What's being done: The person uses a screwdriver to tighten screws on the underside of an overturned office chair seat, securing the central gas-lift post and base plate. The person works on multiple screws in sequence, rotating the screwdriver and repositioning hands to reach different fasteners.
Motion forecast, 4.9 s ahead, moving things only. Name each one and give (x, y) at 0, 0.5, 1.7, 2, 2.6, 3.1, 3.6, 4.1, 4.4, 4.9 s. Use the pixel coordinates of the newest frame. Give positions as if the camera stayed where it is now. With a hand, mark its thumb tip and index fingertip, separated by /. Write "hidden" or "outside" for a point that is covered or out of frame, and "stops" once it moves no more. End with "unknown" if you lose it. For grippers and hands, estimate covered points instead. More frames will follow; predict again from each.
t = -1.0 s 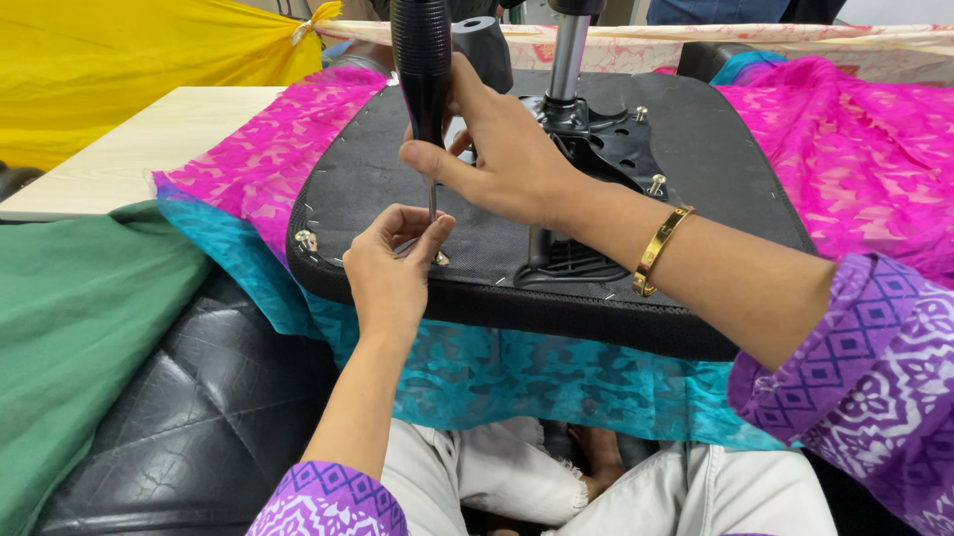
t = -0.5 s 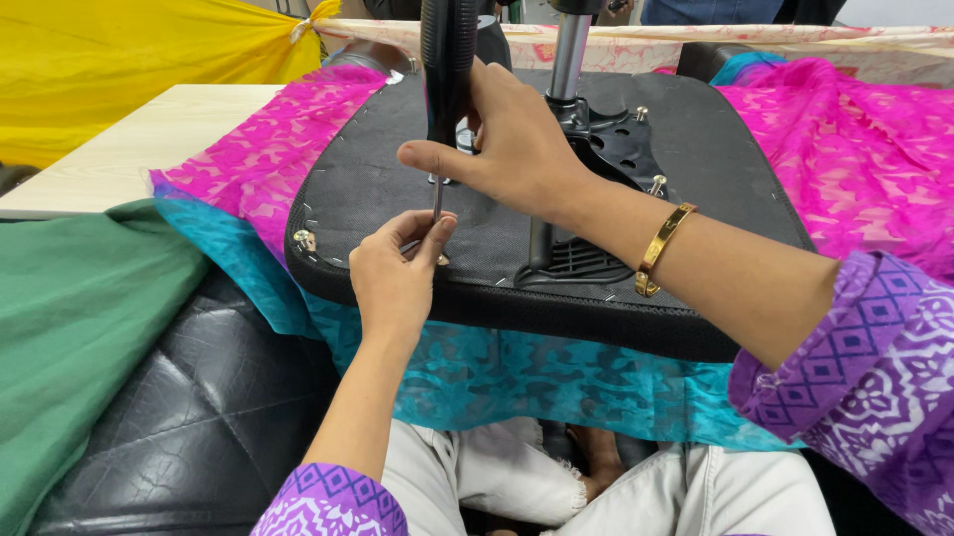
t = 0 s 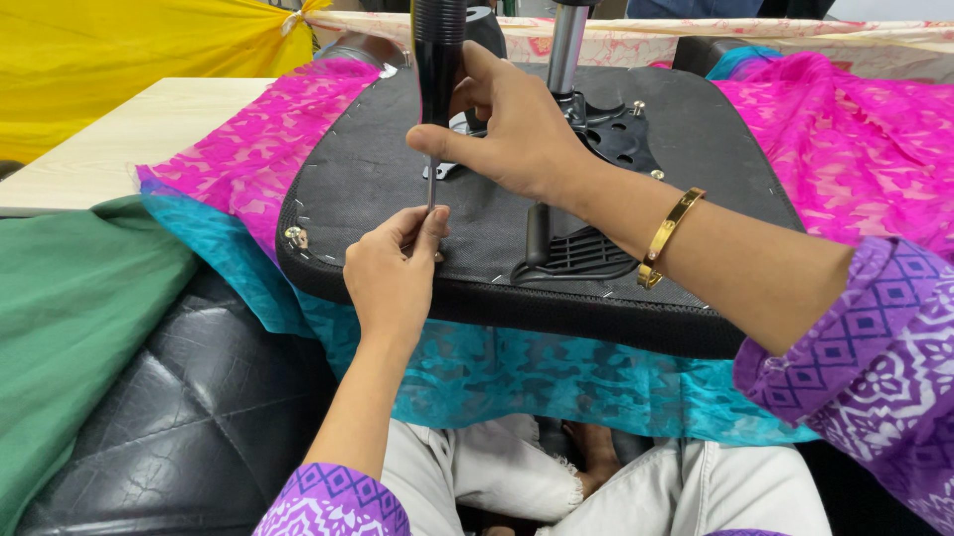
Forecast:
black-handled screwdriver: (435, 89) (427, 101) (416, 98) (434, 98) (427, 103) (446, 106) (438, 115) (427, 112) (418, 122) (389, 120)
left hand: (445, 207)/(441, 213) (445, 210)/(445, 216) (444, 221)/(448, 217) (450, 223)/(450, 219) (446, 224)/(448, 219) (447, 227)/(449, 221) (444, 228)/(448, 222) (439, 228)/(443, 220) stops
right hand: (414, 147)/(434, 93) (419, 130)/(404, 83) (397, 165)/(412, 63) (405, 163)/(422, 109) (410, 165)/(411, 69) (408, 166)/(445, 120) (444, 55)/outside (368, 54)/outside (394, 44)/outside (322, 50)/outside

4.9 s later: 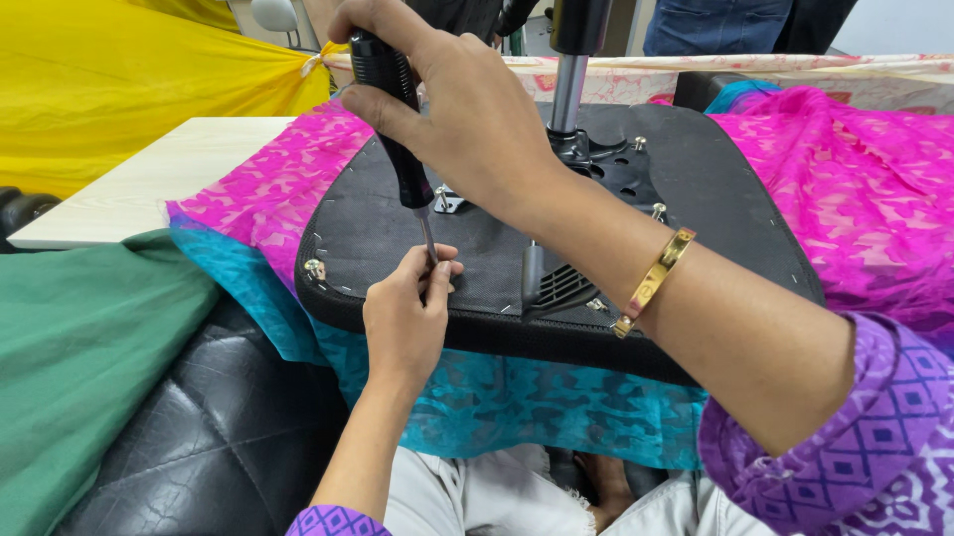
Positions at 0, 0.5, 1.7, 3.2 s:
black-handled screwdriver: (405, 164) (426, 166) (428, 130) (425, 147)
left hand: (446, 262)/(451, 252) (461, 257)/(428, 219) (456, 159)/(459, 165) (454, 157)/(436, 180)
right hand: (348, 107)/(348, 35) (408, 105)/(400, 13) (389, 110)/(395, 10) (393, 111)/(423, 68)

